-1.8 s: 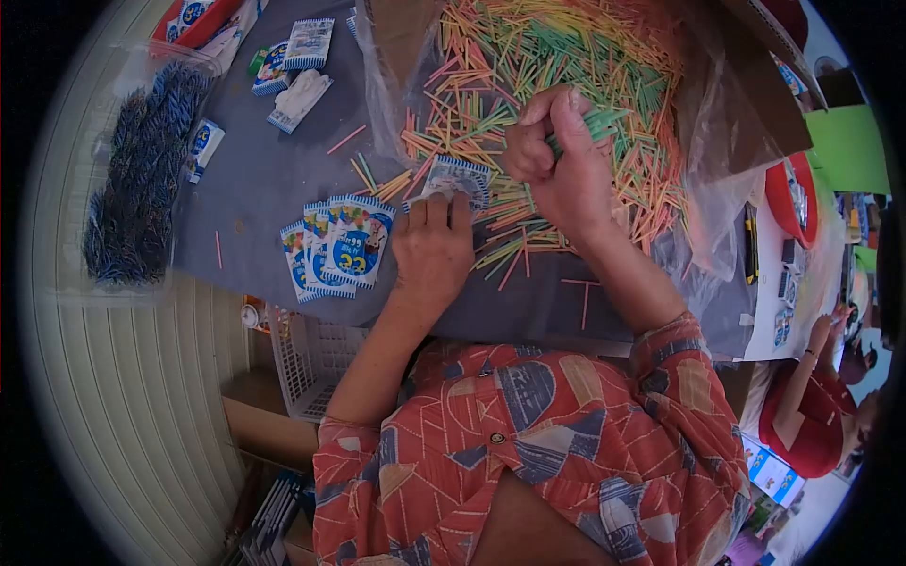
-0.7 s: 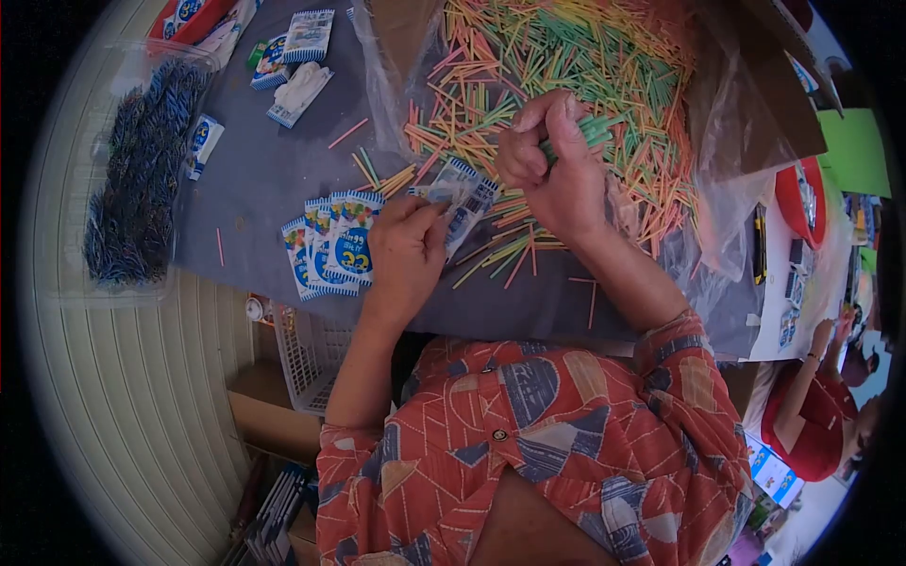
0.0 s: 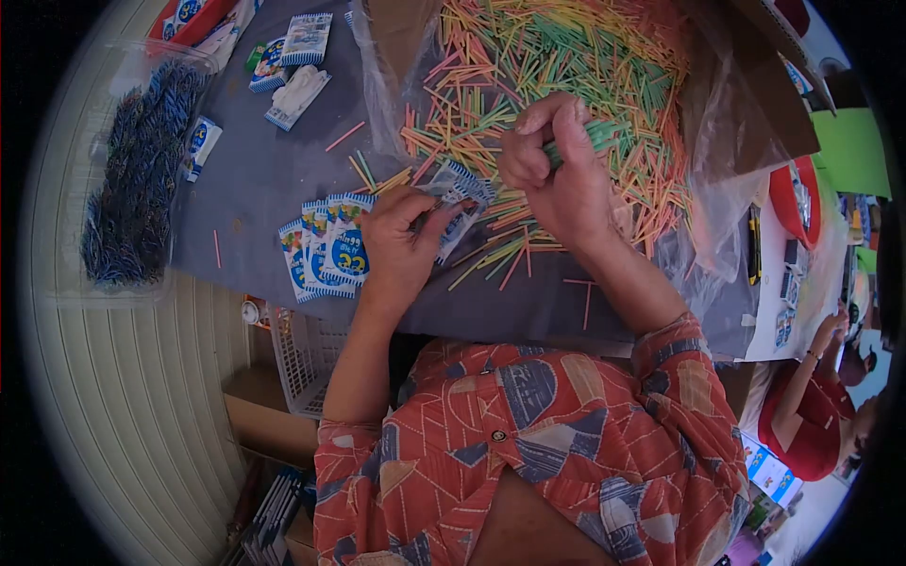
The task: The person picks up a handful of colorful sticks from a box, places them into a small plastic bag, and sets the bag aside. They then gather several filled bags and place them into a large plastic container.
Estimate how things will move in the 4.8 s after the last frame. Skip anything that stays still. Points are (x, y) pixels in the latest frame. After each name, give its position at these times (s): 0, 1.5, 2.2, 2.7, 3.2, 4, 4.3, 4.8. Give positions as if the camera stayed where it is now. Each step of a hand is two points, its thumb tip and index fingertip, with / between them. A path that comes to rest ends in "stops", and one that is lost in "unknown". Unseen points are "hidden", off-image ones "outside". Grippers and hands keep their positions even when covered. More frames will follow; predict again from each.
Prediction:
small blue-and-white plastic bag: (456, 191) (525, 133) (495, 160) (492, 225) (470, 217) (476, 255) (468, 268) (475, 250)
bunch of colorful sticks: (589, 137) (568, 91) (495, 167) (496, 238) hidden hidden hidden hidden
few green and yellow sticks: hidden hidden hidden (580, 194) (485, 215) hidden hidden hidden
left hand: (445, 212)/(440, 206) (538, 133)/(529, 122) (485, 178)/(486, 151) (477, 244)/(479, 216) (464, 230)/(467, 207) (457, 274)/(461, 246) (445, 287)/(448, 260) (469, 269)/(469, 246)
right hand: (568, 106)/(526, 133) (558, 66)/(511, 49) (556, 200)/(536, 188) (560, 221)/(553, 121) (521, 211)/(497, 202) (531, 215)/(524, 209) (552, 191)/(545, 186) (486, 254)/(473, 248)

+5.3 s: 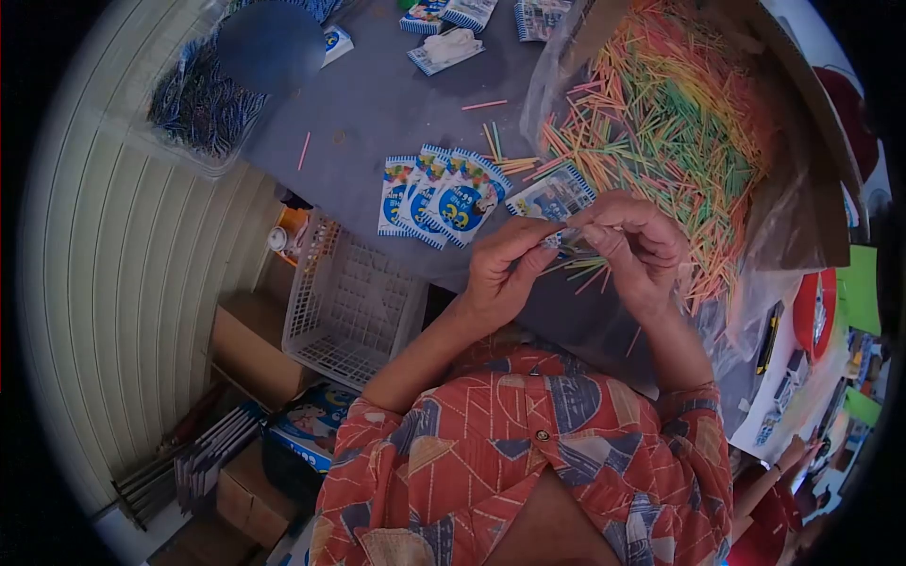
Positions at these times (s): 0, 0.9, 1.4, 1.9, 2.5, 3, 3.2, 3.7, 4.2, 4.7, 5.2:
small blue-and-white plastic bag: (563, 236) (456, 207) (456, 207) (456, 207) (456, 207) (456, 207) (456, 207) (456, 207) (456, 207) hidden hidden
small blue-and-white plastic bag: hidden (549, 202) (549, 202) (564, 187) (582, 191) (618, 182) (664, 158) (688, 140) (656, 166) (553, 184) (553, 184)
bunch of colorful sticks: hidden hidden hidden hidden (710, 100) (739, 118) (746, 149) (708, 129) hidden hidden hidden
left hand: (551, 253)/(560, 229) (443, 149)/(432, 101) (444, 49)/(441, 37) (567, 225)/(571, 208) (559, 211)/(568, 205) (598, 187)/(587, 179) (639, 179)/(629, 171) (676, 151)/(676, 141) (599, 152)/(607, 143) (576, 221)/(578, 188) (574, 217)/(583, 203)
right hand: (592, 232)/(590, 213) (558, 241)/(550, 226) (692, 111)/(687, 106) (679, 80)/(680, 69) (682, 72)/(682, 76) (751, 97)/(710, 77) (764, 120)/(707, 99) (693, 112)/(666, 103) (691, 120)/(677, 113) (671, 97)/(662, 82) (722, 101)/(719, 94)

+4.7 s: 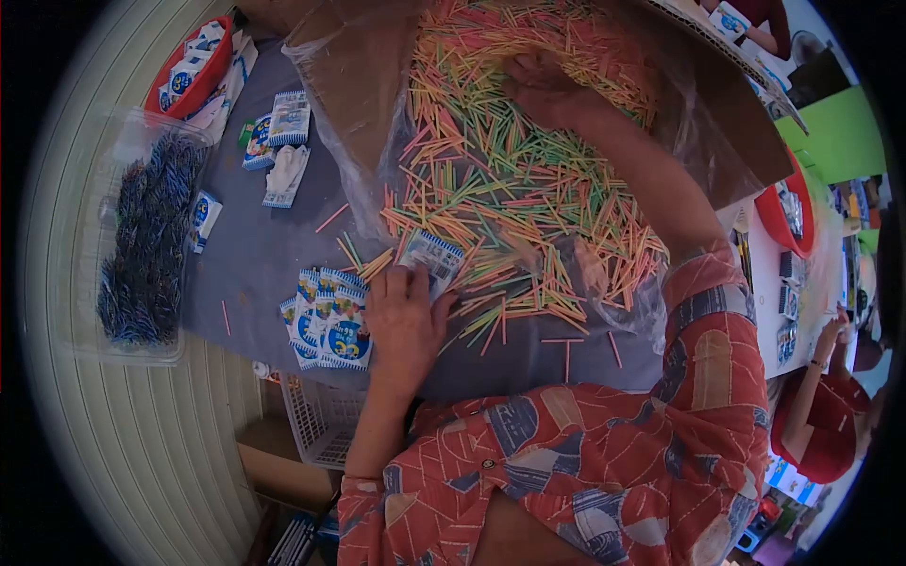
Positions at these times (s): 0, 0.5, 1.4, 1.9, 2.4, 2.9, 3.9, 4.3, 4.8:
small blue-and-white plastic bag: (429, 262) (431, 259) (429, 266) (479, 200) (498, 162) (405, 302) (348, 334) stops
bunch of colorful sticks: hidden (577, 57) (564, 83) (541, 151) (501, 152) hidden hidden hidden hidden
bunch of colorful sticks: hidden hidden hidden hidden hidden hidden hidden (537, 32) (536, 152)
left hand: (443, 295)/(428, 266) (437, 295)/(437, 280) (423, 288)/(413, 283) (487, 224)/(460, 219) (494, 190)/(478, 179) (408, 315)/(398, 293) (433, 304)/(431, 283) (425, 287)/(426, 275) (416, 281)/(413, 277)
right hand: (513, 91)/(499, 78) (563, 64)/(557, 57) (513, 89)/(503, 99) (535, 110)/(477, 124) (519, 116)/(495, 77) (447, 182)/(421, 197) (492, 63)/(483, 38) (508, 50)/(503, 42) (508, 176)/(482, 150)

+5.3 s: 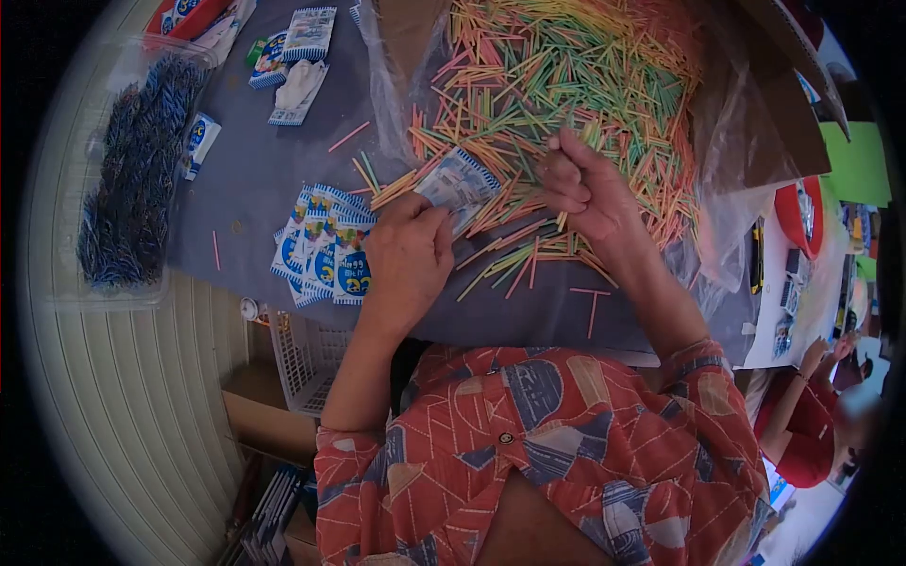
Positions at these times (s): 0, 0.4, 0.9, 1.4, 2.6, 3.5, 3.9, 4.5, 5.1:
small blue-and-white plastic bag: (456, 188) (502, 190) (519, 179) (515, 179) (364, 248) (362, 275) stops
small blue-and-white plastic bag: hidden hidden hidden hidden (447, 196) (463, 175) (476, 179) (539, 135) (495, 216)
bunch of colorful sticks: (566, 130) (675, 127) (650, 129) (612, 174) hidden hidden hidden hidden hidden
bunch of colorful sticks: hidden hidden hidden hidden hidden outside (615, 62) (629, 92) hidden
left hand: (447, 224)/(445, 212) (480, 216)/(475, 199) (496, 212)/(492, 187) (503, 200)/(502, 176) (365, 252)/(347, 229) (452, 202)/(454, 191) (471, 205)/(462, 202) (546, 157)/(535, 142) (483, 235)/(473, 220)
right hand: (563, 135)/(551, 142) (647, 89)/(594, 80) (658, 97)/(579, 97) (573, 152)/(497, 146) (498, 19)/(503, 3) outside (577, 39)/(520, 62) (592, 79)/(517, 103) (559, 35)/(560, 51)

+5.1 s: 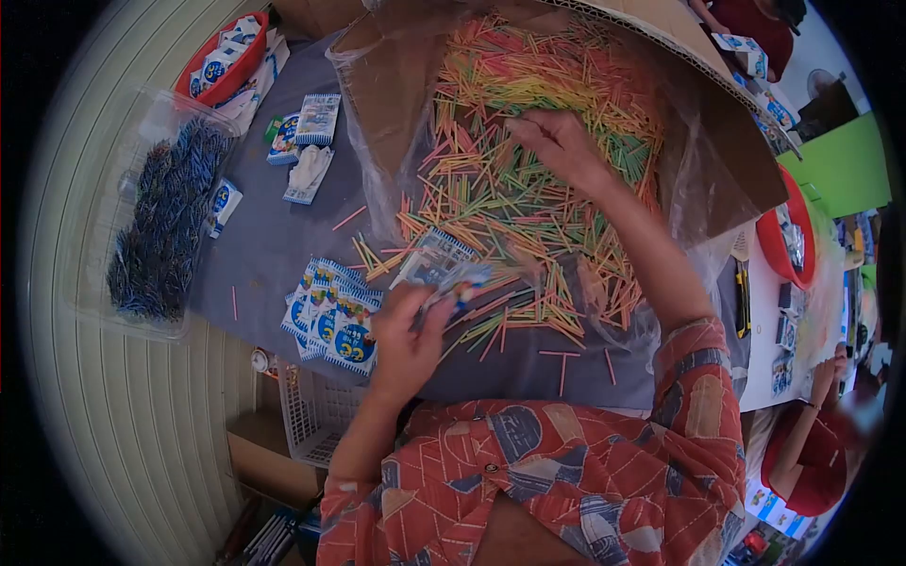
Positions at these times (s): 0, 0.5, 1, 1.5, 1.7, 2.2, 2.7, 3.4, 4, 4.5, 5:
small blue-and-white plastic bag: (460, 290) (362, 331) (362, 331) (362, 331) (362, 331) (362, 331) (362, 331) (362, 331) (362, 331) (362, 331) hidden
small blue-and-white plastic bag: (436, 258) (433, 256) (439, 259) (449, 264) (449, 265) (464, 260) (478, 277) (465, 266) (475, 275) (461, 293) (363, 316)
bunch of colorful sticks: hidden hidden hidden (567, 106) (561, 128) (555, 133) (533, 213) (515, 239) (518, 271) hidden hidden
left hand: (448, 306)/(440, 294) (453, 295)/(437, 269) (444, 284)/(443, 272) (441, 295)/(442, 278) (447, 296)/(444, 290) (450, 271)/(442, 262) (451, 280)/(452, 267) (452, 280)/(445, 275) (473, 284)/(466, 272) (472, 295)/(466, 273) (371, 332)/(365, 314)
right hand: (511, 126)/(519, 138) (484, 103)/(483, 96) (519, 133)/(501, 130) (546, 134)/(537, 115) (533, 150)/(528, 148) (520, 129)/(530, 148) (544, 173)/(500, 212) (536, 198)/(469, 226) (470, 283)/(448, 266) (466, 253)/(429, 242) (456, 182)/(477, 151)

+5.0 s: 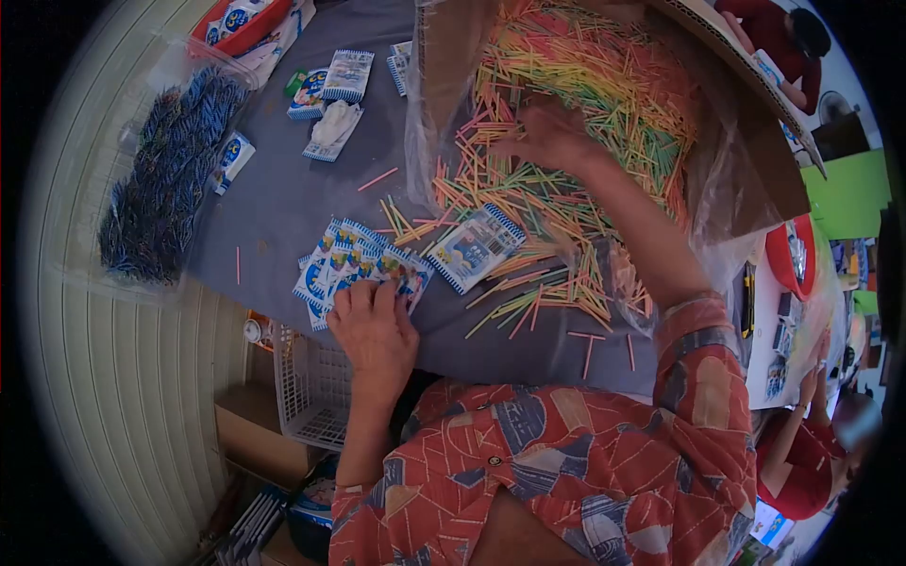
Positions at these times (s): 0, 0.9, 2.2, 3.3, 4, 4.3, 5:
small blue-and-white plastic bag: (396, 283) (405, 300) (405, 300) hidden hidden hidden hidden
small blue-and-white plastic bag: (476, 248) (498, 238) (547, 217) (413, 268) (407, 290) stops
small blue-and-white plastic bag: hidden hidden hidden (485, 243) (493, 233) (505, 231) (508, 235)
bunch of colorful sticks: hidden (587, 124) (626, 188) hidden hidden hidden hidden
bunch of colorful sticks: hidden hidden hidden hidden (592, 88) (609, 131) (607, 182)
left hand: (399, 302)/(395, 281) (493, 266)/(490, 259) (552, 232)/(547, 215) (423, 293)/(419, 260) (495, 271)/(495, 256) (503, 265)/(498, 255) (497, 261)/(493, 256)
right hand: (499, 153)/(520, 125) (562, 137)/(552, 133) (585, 181)/(530, 197) (520, 97)/(487, 72) (585, 100)/(580, 92) (595, 144)/(603, 153) (617, 155)/(572, 181)

